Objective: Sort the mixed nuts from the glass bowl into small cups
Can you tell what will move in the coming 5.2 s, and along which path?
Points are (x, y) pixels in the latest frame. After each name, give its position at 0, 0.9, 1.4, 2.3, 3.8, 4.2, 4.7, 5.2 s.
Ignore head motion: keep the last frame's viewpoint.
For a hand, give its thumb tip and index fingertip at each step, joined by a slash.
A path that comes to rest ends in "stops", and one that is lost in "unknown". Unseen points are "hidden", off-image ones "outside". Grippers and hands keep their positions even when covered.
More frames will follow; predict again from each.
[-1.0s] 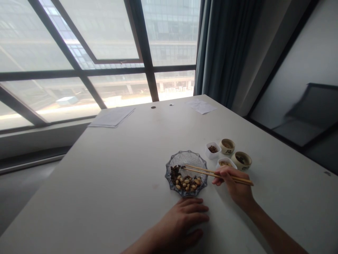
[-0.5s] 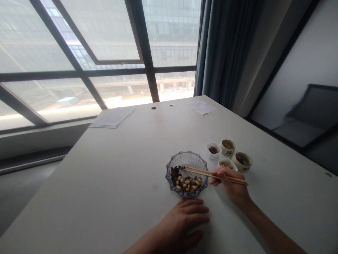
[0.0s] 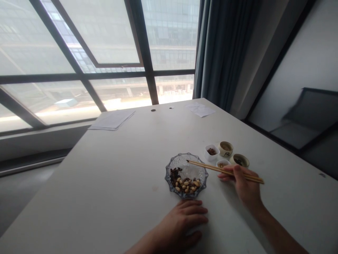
wooden chopsticks: (225, 171) (230, 182) (210, 177) (208, 174) (223, 182) (228, 181) (300, 182) (240, 185)
small dark seed: hidden hidden hidden hidden (193, 178) (193, 177) (242, 158) hidden
right hand: (234, 164)/(225, 168) (238, 175)/(229, 179) (212, 170)/(207, 174) (209, 168)/(205, 172) (217, 174)/(221, 190) (227, 169)/(222, 178) (306, 170)/(292, 175) (231, 173)/(233, 191)

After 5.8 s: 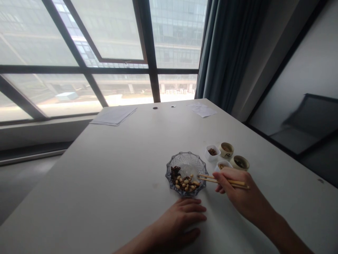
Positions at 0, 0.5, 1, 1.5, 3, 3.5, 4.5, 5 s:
wooden chopsticks: (223, 182) (224, 183) (225, 183) (225, 183) (287, 186) (247, 194) (228, 184) (234, 188)
small dark seed: (199, 176) (199, 177) (200, 178) (200, 177) (241, 162) hidden hidden hidden
right hand: (214, 172)/(220, 191) (214, 173)/(220, 191) (215, 173)/(220, 190) (216, 172)/(219, 189) (284, 175)/(278, 179) (248, 187)/(240, 190) (225, 179)/(220, 186) (233, 180)/(227, 186)

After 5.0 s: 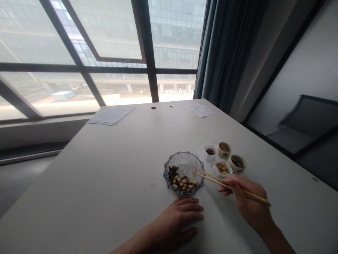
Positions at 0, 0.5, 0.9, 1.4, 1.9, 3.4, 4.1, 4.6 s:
wooden chopsticks: (231, 187) (236, 189) (218, 184) (238, 185) (279, 193) (255, 185) (221, 182) (221, 183)
pale nut piece: (196, 171) (187, 173) (187, 174) (198, 166) (230, 164) hidden hidden hidden
right hand: (230, 179)/(224, 185) (236, 181)/(229, 185) (217, 178)/(213, 184) (239, 177)/(233, 180) (273, 181)/(265, 183) (254, 172)/(242, 177) (221, 170)/(216, 180) (222, 172)/(217, 180)

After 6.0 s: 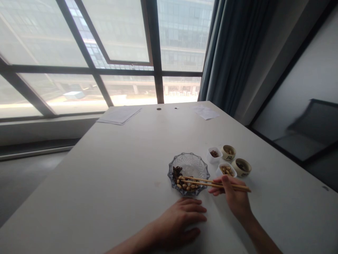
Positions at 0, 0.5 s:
wooden chopsticks: (215, 184) (255, 171)
tan nut: (183, 179) (215, 149)
right hand: (222, 175)/(214, 182) (267, 164)/(251, 169)

